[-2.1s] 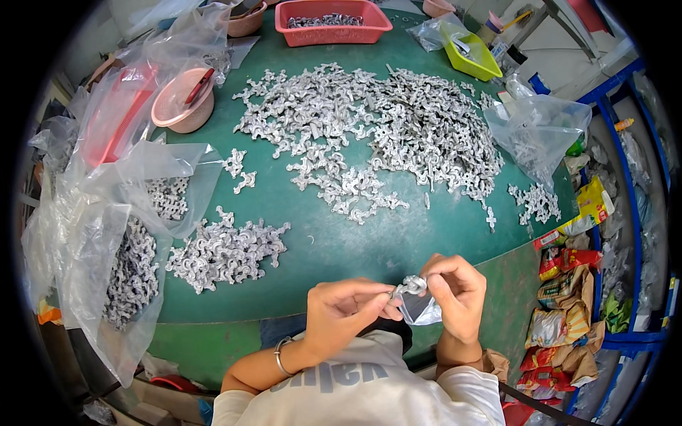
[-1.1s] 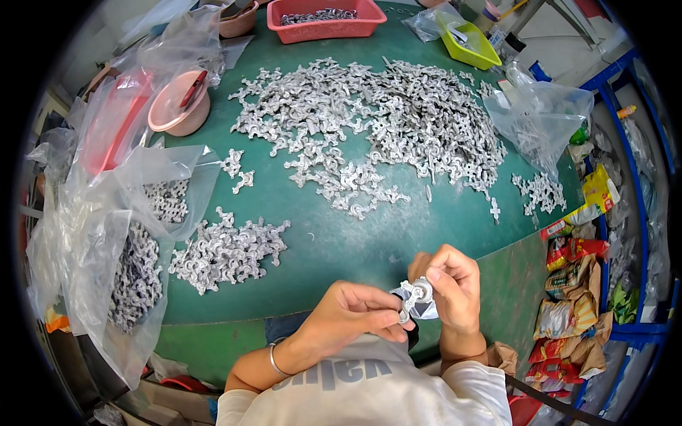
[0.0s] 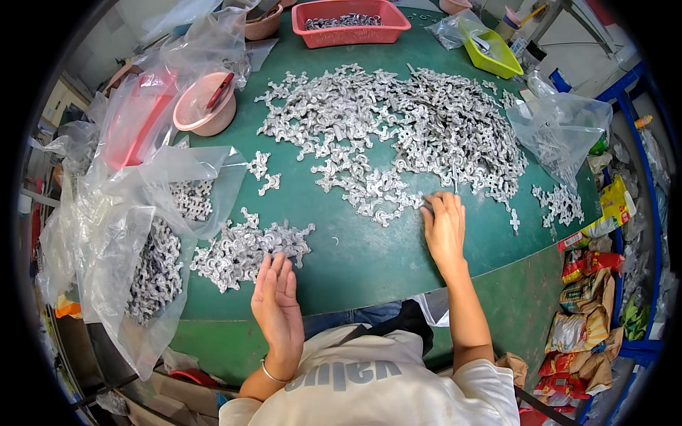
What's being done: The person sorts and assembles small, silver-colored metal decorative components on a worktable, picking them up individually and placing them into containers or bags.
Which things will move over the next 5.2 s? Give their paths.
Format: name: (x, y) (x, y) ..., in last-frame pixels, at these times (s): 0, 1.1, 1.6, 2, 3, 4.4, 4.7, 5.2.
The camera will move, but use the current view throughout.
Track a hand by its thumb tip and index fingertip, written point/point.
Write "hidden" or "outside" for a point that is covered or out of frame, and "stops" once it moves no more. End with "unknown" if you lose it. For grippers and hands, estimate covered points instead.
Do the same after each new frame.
silver metal ornament: (419, 201) (398, 287) (337, 268) hidden hidden hidden hidden hidden
silver metal ornament: hidden hidden hidden (403, 199) (396, 290) (423, 315) stops
left hand: (271, 271)/(270, 255) (374, 285)/(382, 289) (319, 273)/(325, 273) (264, 259)/(264, 262) (374, 299)/(379, 284) (410, 343)/(415, 327) stops
right hand: (427, 211)/(432, 199) (420, 278)/(413, 285) (424, 244)/(416, 242) (411, 211)/(412, 194) (412, 282)/(400, 282) (434, 283)/(417, 307) (435, 285)/(419, 311) (438, 284)/(420, 312)

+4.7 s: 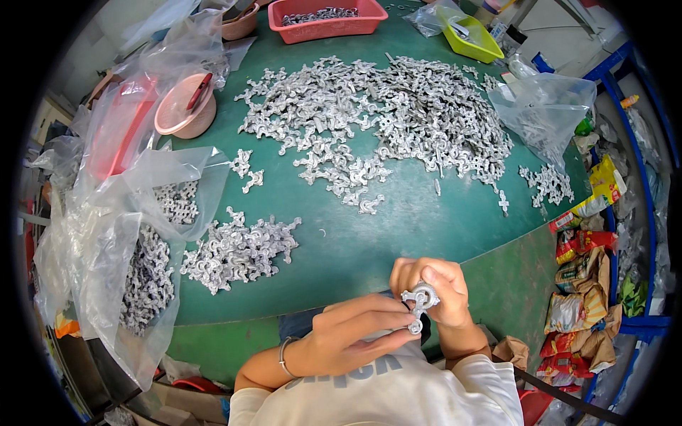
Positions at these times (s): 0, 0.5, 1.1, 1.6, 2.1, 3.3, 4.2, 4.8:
silver metal ornament: (419, 304) (419, 304) (416, 299) (414, 300) (400, 298) (422, 303) (420, 306) (386, 265)
left hand: (409, 334)/(412, 317) (409, 335)/(410, 317) (401, 329)/(406, 311) (398, 329)/(402, 312) (369, 309)/(378, 290) (409, 339)/(412, 326) (410, 340)/(410, 328) (378, 291)/(377, 283)
right hand: (427, 269)/(413, 297) (429, 268)/(414, 298) (432, 267)/(412, 294) (426, 269)/(411, 292) (420, 288)/(404, 292) (429, 267)/(417, 298) (424, 266)/(419, 301) (402, 240)/(397, 250)

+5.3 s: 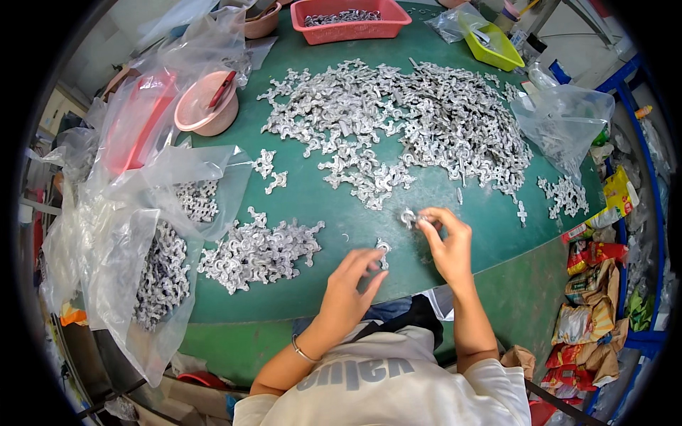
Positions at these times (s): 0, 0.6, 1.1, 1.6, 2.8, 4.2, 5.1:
silver metal ornament: (383, 253) (383, 253) (383, 253) (383, 253) (383, 253) (402, 281) (421, 306)
silver metal ornament: (411, 218) (407, 272) hidden hidden hidden hidden hidden
silver metal ornament: hidden hidden hidden (395, 208) (399, 282) hidden hidden
left hand: (381, 274)/(383, 255) (388, 282)/(392, 258) (283, 252)/(282, 240) (320, 262)/(315, 240) (379, 270)/(385, 283) (388, 298)/(392, 263) (402, 322)/(413, 280)
right hand: (422, 224)/(421, 215) (421, 285)/(426, 269) (405, 238)/(408, 217) (402, 219)/(403, 211) (416, 286)/(418, 292) (403, 299)/(409, 264) (407, 344)/(431, 318)

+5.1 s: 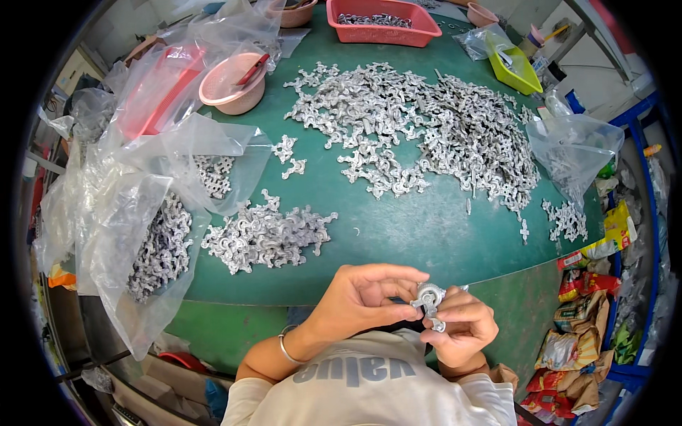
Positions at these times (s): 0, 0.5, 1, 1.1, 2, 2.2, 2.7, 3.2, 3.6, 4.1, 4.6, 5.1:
silver metal ornament: (429, 302) (431, 305) (431, 303) (432, 303) (432, 299) (429, 301) (421, 296) (425, 285) (421, 287) stops
left hand: (411, 316)/(425, 276) (412, 317)/(427, 276) (412, 317)/(427, 275) (414, 317)/(427, 276) (414, 313)/(421, 278) (413, 308)/(416, 287) (413, 279)/(417, 286) (407, 282)/(416, 274) (405, 282)/(414, 275) (403, 279)/(414, 273) (405, 284)/(413, 283) (400, 278)/(411, 286)
right hand: (412, 338)/(439, 314) (408, 338)/(435, 318) (409, 335)/(435, 317) (413, 332)/(437, 316) (426, 322)/(448, 310) (438, 317)/(450, 306) (452, 280)/(447, 285) (450, 277)/(445, 287) (440, 289)/(435, 292) (440, 305)/(425, 289) (447, 298)/(433, 288) (455, 288)/(430, 285)

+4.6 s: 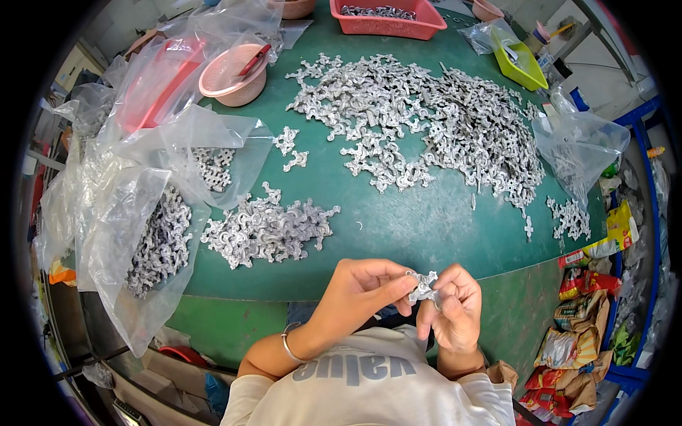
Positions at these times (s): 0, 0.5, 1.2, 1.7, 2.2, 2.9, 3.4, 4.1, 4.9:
silver metal ornament: (423, 286) (426, 286) (420, 285) (425, 292) (427, 293) (427, 289) (437, 215) (448, 208) (453, 290)
silver metal ornament: hidden hidden hidden hidden hidden hidden (420, 176) (416, 203) (413, 275)
left hand: (409, 281)/(418, 280) (405, 275)/(416, 283) (405, 279)/(421, 264) (410, 288)/(428, 274) (414, 286)/(429, 276) (414, 284)/(430, 273) (388, 272)/(399, 254) (387, 269)/(392, 242) (390, 277)/(395, 261)
right hand: (453, 296)/(438, 285) (461, 286)/(434, 282) (423, 310)/(432, 294) (418, 321)/(435, 301) (416, 326)/(435, 306) (422, 314)/(444, 284) (440, 207)/(432, 204) (428, 203)/(431, 200) (423, 289)/(431, 273)

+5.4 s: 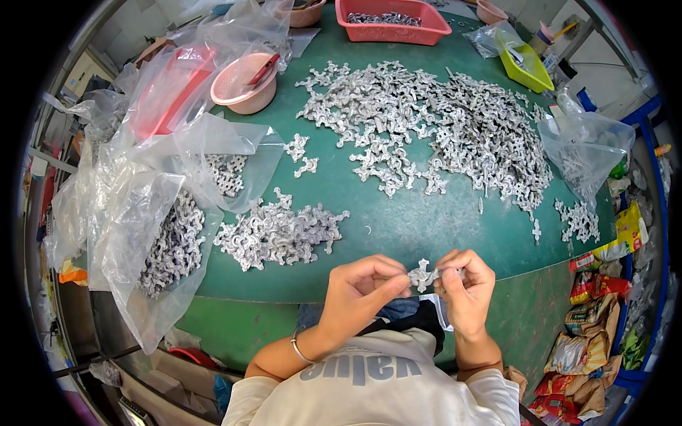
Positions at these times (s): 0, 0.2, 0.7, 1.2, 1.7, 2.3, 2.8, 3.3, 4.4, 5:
silver metal ornament: (423, 276) (424, 275) (463, 256) hidden hidden hidden hidden hidden hidden hidden
silver metal ornament: (434, 183) (434, 183) (434, 183) (434, 181) (430, 260) (430, 276) (428, 278) (425, 275) hidden hidden
silver metal ornament: hidden hidden hidden hidden (430, 180) (430, 180) (430, 180) (430, 180) (418, 236) (417, 267)
left hand: (402, 280)/(406, 280) (403, 275)/(407, 281) (416, 285)/(421, 284) (407, 284)/(414, 279) (405, 274)/(412, 251) (403, 284)/(409, 279) (401, 285)/(408, 283) (393, 282)/(396, 278) (388, 261)/(389, 229) (393, 273)/(399, 257)
right hand: (442, 270)/(442, 272) (446, 271)/(444, 272) (472, 233)/(461, 234) (438, 194)/(447, 176) (422, 270)/(428, 248) (447, 271)/(443, 270) (450, 268)/(444, 272) (443, 257)/(438, 259) (429, 235)/(414, 233) (424, 276)/(425, 258)

